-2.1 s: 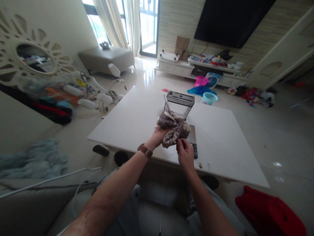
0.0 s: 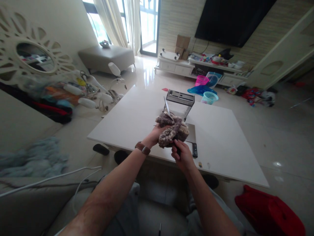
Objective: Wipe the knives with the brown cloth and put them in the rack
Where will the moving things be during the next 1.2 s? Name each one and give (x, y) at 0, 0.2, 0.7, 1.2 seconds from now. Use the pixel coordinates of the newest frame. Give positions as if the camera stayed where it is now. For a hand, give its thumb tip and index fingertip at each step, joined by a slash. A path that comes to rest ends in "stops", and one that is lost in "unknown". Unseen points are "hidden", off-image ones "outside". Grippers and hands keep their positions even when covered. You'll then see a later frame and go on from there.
brown patterned cloth: (172, 129) (174, 130) (162, 122) hidden
slim black-handled knife: (174, 131) (174, 133) (167, 133) (171, 131)
left hand: (172, 124)/(171, 121) (176, 127)/(173, 123) (163, 118)/(160, 114) unknown

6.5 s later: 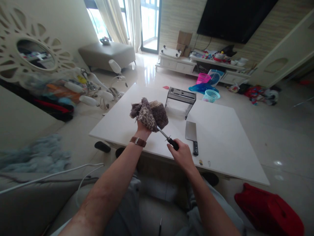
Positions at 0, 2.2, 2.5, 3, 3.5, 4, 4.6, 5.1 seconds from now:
brown patterned cloth: hidden (160, 120) (160, 120) (154, 117) (159, 120) stops
slim black-handled knife: (160, 130) (166, 134) (166, 135) (162, 132) (165, 133) stops

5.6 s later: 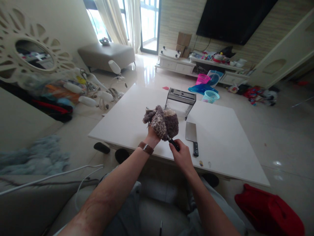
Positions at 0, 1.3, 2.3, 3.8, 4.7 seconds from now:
brown patterned cloth: (162, 122) (163, 122) (163, 124) (170, 130) (167, 139)
slim black-handled knife: (167, 136) (168, 137) (168, 138) (197, 121) (192, 120)
left hand: (155, 114)/(163, 110) (156, 116)/(163, 111) (156, 117)/(165, 113) (161, 119)/(172, 119) (163, 133)/(158, 123)
right hand: (170, 143)/(171, 147) (170, 143)/(169, 145) (170, 142)/(167, 146) (191, 133)/(189, 138) (190, 132)/(189, 136)

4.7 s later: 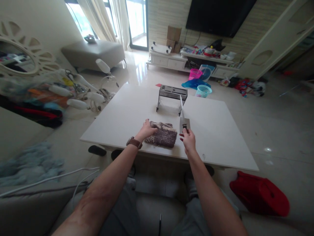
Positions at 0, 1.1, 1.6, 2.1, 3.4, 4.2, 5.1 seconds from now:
slim black-handled knife: (183, 115) (188, 91) (182, 71) hidden (174, 88) stops
black-handled cleaver: (187, 124) (187, 124) (187, 124) (187, 124) (187, 126) (170, 117) (153, 104)
left hand: (157, 130)/(151, 120) (167, 136)/(165, 130) (167, 135)/(164, 129) (165, 134)/(163, 127) (171, 122)/(174, 120) (173, 126)/(173, 128) (149, 109)/(146, 108)
right hand: (183, 127)/(182, 131) (202, 95)/(202, 94) (188, 57)/(194, 50) unknown

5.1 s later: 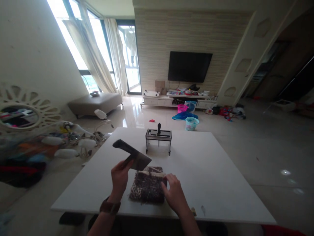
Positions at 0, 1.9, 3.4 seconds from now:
black-handled cleaver: (135, 157) (167, 129) (168, 133)
left hand: (133, 160)/(131, 159) (165, 129)/(164, 129) (163, 134)/(165, 133)
right hand: (163, 183)/(162, 182) (151, 193)/(150, 190) (147, 196)/(146, 193)

